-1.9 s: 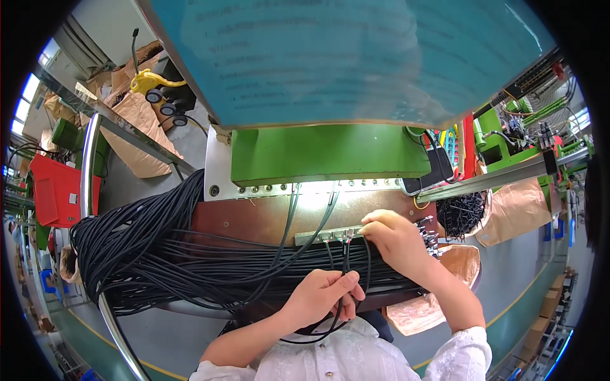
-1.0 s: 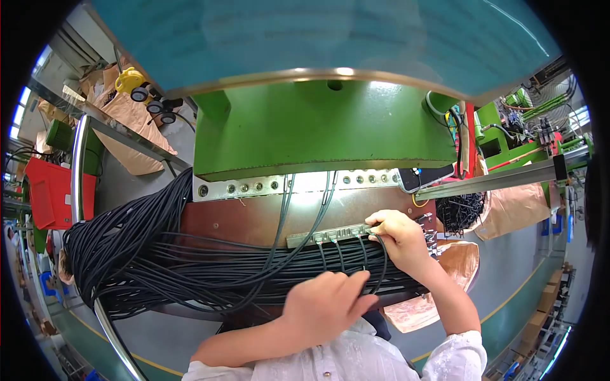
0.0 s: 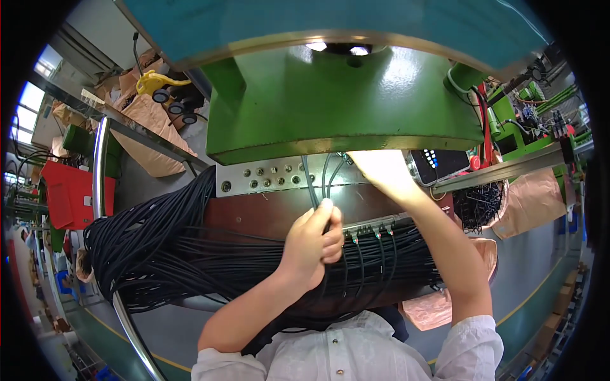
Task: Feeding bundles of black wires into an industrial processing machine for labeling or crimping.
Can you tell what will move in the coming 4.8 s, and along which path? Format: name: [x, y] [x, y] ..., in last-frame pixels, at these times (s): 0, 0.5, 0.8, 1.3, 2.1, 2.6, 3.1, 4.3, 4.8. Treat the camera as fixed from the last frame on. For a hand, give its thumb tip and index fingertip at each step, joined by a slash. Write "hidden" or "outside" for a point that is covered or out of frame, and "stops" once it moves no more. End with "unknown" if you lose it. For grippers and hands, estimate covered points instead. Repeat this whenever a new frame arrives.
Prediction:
long metal fixture bar: hidden [265, 181] [331, 190] stops
bunch of black cables: [370, 265] [370, 265] [370, 265] [350, 208] [331, 213] [322, 216] stops
bunch of black cables: [322, 202] [161, 218] [178, 146] hidden hidden hidden hidden hidden hidden
black branched plastic sprue: hidden [277, 190] [339, 197] [338, 194] [338, 194] [338, 194] [338, 194] [338, 194] [338, 202]
left hand: [327, 202]/[333, 226] [104, 185]/[118, 207] [151, 167]/[165, 170] [349, 195]/[363, 211] [308, 139]/[305, 129] [302, 148]/[298, 139] [302, 164]/[295, 153] [266, 303]/[262, 296] [345, 302]/[350, 282]
right hand: [348, 155]/[355, 157] [313, 198]/[308, 195] [361, 204]/[359, 183] [357, 156]/[355, 149] [371, 175]/[370, 162] [376, 156]/[375, 144] [378, 149]/[375, 135] [417, 287]/[420, 277] [368, 201]/[363, 184]

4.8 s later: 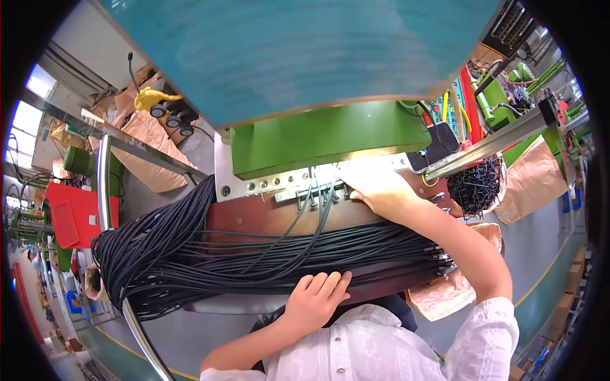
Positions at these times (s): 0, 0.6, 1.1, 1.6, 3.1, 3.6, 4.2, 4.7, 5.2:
long metal fixture bar: [319, 189] [319, 189] [319, 189] [315, 196] [341, 222] [340, 221] [340, 221] [336, 225] [346, 222]
bunch of black cables: hidden hidden [385, 287] [355, 255] [320, 251] [322, 254] [324, 262] [334, 256] [354, 254]
black branched plastic sprue: [326, 195] [500, 233] hidden hidden hidden hidden hidden hidden hidden
left hand: [346, 295]/[348, 274] [340, 279]/[342, 272] [340, 316]/[344, 302] [357, 267]/[371, 260] [314, 252]/[331, 256] [318, 258]/[336, 262] [319, 256]/[337, 257] [336, 254]/[352, 258] [324, 248]/[339, 261]
right hand: [357, 194]/[351, 177] [488, 249]/[497, 242] [411, 249]/[415, 233] [341, 192]/[338, 177] [344, 233]/[342, 231] [343, 231]/[340, 226] [365, 228]/[359, 216] [362, 229]/[355, 223] [376, 223]/[374, 218]

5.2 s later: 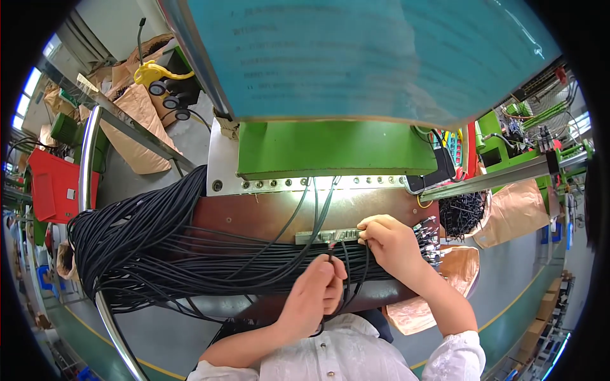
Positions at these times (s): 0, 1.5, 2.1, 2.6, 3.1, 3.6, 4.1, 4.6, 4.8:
long metal fixture bar: hidden hidden [302, 177] [337, 185] stops
bunch of black cables: [315, 211] [315, 211] [302, 251] [284, 288] [307, 290] [309, 288] [297, 299] [329, 222] [332, 222]
bunch of black cables: [343, 267] [356, 279] stops
black branched plastic sprue: hidden hidden [307, 184] [412, 220] hidden hidden hidden hidden hidden
left hand: [318, 260]/[333, 275] [310, 210]/[317, 197] [314, 261]/[312, 285] [296, 307]/[298, 323] [312, 316]/[312, 334] [304, 310]/[307, 333] [192, 222]/[225, 235] [165, 261]/[144, 230] [187, 264]/[170, 239]
right hand: [369, 238]/[368, 233] [379, 116]/[369, 106] [340, 183]/[340, 176] [422, 265]/[426, 255] [345, 282]/[327, 256] [310, 278]/[302, 276] [389, 230]/[383, 237] [448, 198]/[441, 197] [442, 201]/[438, 195]

